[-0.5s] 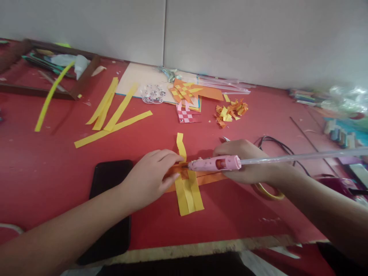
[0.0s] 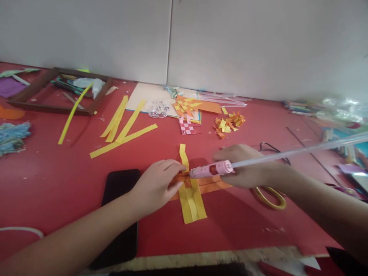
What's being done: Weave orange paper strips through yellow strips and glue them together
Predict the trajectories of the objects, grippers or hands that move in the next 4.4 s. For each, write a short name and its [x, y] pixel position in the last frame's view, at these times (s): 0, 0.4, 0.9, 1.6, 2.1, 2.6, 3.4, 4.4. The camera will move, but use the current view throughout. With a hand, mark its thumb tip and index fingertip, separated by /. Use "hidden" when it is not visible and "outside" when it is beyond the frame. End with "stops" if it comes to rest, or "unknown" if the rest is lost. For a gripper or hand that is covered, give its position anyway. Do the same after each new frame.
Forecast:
pink hot glue gun: [212, 169] [207, 167] [255, 141] [248, 141] stops
woven orange and yellow paper strips: [189, 189] [189, 189] [189, 189] [190, 191] [190, 186] [195, 180] [195, 176] [194, 198]
left hand: [178, 181]/[186, 173] [178, 181]/[179, 172] [177, 180]/[177, 174] [182, 183]/[174, 179] [183, 180]/[178, 169] [180, 185]/[186, 189] [181, 186]/[185, 191] [191, 183]/[186, 162]
right hand: [223, 171]/[230, 169] [225, 168]/[229, 169] [263, 144]/[252, 137] [195, 177]/[198, 178] [203, 174]/[204, 177] unknown

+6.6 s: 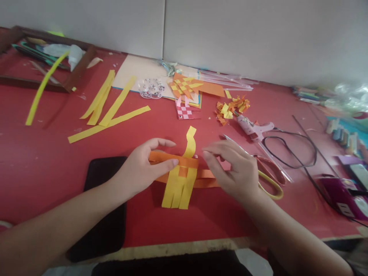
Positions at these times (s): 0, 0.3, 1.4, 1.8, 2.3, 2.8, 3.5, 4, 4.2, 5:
woven orange and yellow paper strips: [182, 173] [185, 175] [184, 173] [184, 172] [186, 175] [188, 171] [189, 172] [185, 166] [185, 164] [185, 177]
left hand: [179, 158]/[173, 146] [181, 163]/[176, 151] [180, 164]/[177, 150] [180, 167]/[185, 155] [185, 169]/[183, 154] [185, 169]/[180, 154] [188, 178]/[184, 154] [184, 160]/[181, 157] [182, 159]/[177, 156] [176, 171]/[181, 169]
right hand: [202, 155]/[202, 154] [193, 167]/[198, 166] [204, 155]/[211, 155] [198, 169]/[197, 169] [198, 172]/[196, 173] [194, 167]/[205, 146] [198, 161]/[197, 162] [198, 170]/[196, 171] [192, 175]/[189, 175] [196, 175]/[199, 158]

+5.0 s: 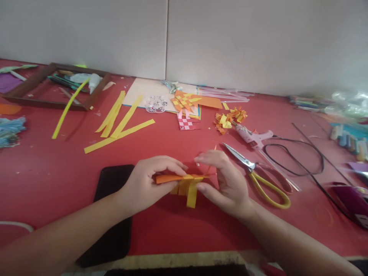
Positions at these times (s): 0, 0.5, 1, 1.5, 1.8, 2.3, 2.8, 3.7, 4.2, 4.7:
woven orange and yellow paper strips: [187, 182] [193, 180] [193, 184] [187, 188] [185, 198] [186, 182] [194, 194] [192, 196] [192, 189] [192, 185]
left hand: [179, 177]/[183, 175] [185, 191]/[181, 191] [184, 184]/[183, 174] [187, 182]/[174, 141] [187, 188]/[179, 143] [185, 178]/[172, 139] [183, 211]/[188, 214] [189, 190]/[184, 185] [188, 181]/[187, 183] [189, 185]/[183, 172]
right hand: [197, 181]/[198, 164] [202, 183]/[209, 183] [204, 181]/[207, 182] [196, 177]/[202, 185] [192, 181]/[192, 174] [199, 173]/[203, 168] [207, 200]/[215, 202] [208, 185]/[209, 187] [208, 179]/[209, 184] [207, 176]/[206, 181]

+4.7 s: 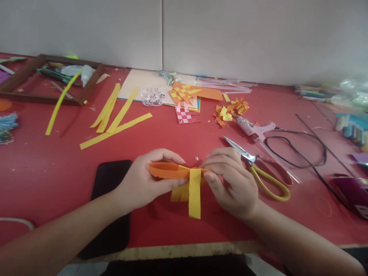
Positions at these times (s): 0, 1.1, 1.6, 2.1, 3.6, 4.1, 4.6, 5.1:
woven orange and yellow paper strips: [189, 179] [188, 191] [186, 190] [182, 178] [186, 176] [183, 170] [181, 171] [175, 185]
left hand: [186, 179]/[181, 166] [189, 184]/[187, 168] [186, 179]/[183, 162] [184, 174]/[182, 157] [185, 172]/[181, 156] [180, 163]/[175, 150] [174, 169]/[178, 146] [185, 171]/[180, 170]
right hand: [205, 170]/[204, 175] [199, 161]/[209, 171] [189, 175]/[189, 170] [188, 174]/[192, 172] [199, 166]/[202, 181] [205, 155]/[201, 159] [199, 159]/[206, 155] [190, 169]/[198, 169]

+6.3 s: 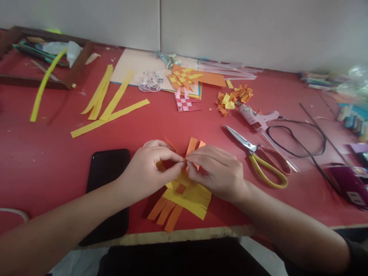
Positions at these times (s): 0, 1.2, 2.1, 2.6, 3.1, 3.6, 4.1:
woven orange and yellow paper strips: [181, 189] [182, 190] [179, 187] [177, 195] [174, 195] [174, 184] [175, 186]
left hand: [182, 163]/[183, 166] [181, 164]/[182, 165] [182, 168]/[180, 167] [182, 178]/[179, 178] [183, 174]/[181, 174] [181, 160]/[179, 159] [180, 164]/[183, 165]
right hand: [190, 161]/[184, 166] [193, 159]/[190, 163] [190, 163]/[189, 167] [190, 171]/[189, 174] [195, 163]/[195, 167] [215, 135]/[219, 137] [189, 165]/[184, 166]

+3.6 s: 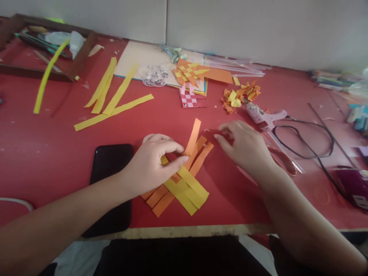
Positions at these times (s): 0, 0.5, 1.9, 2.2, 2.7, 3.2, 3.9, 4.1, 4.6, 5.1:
woven orange and yellow paper strips: [177, 180] [178, 183] [181, 186] [181, 187] [182, 187] [183, 185] [184, 186] [187, 190] [189, 192] [187, 187]
left hand: [185, 157]/[183, 156] [184, 160]/[187, 162] [185, 162]/[183, 166] [182, 162]/[180, 165] [181, 161]/[178, 165] [179, 162]/[176, 167] [185, 162]/[189, 167] [188, 171]/[191, 177] [189, 172]/[191, 181] [185, 167]/[188, 167]
right hand: [219, 133]/[224, 135] [193, 162]/[188, 163] [191, 171]/[192, 167] [191, 170]/[191, 171] [197, 167]/[195, 173] [194, 167]/[191, 171] [208, 143]/[205, 141] [201, 129]/[194, 130] [170, 132]/[169, 138] [217, 130]/[215, 135]

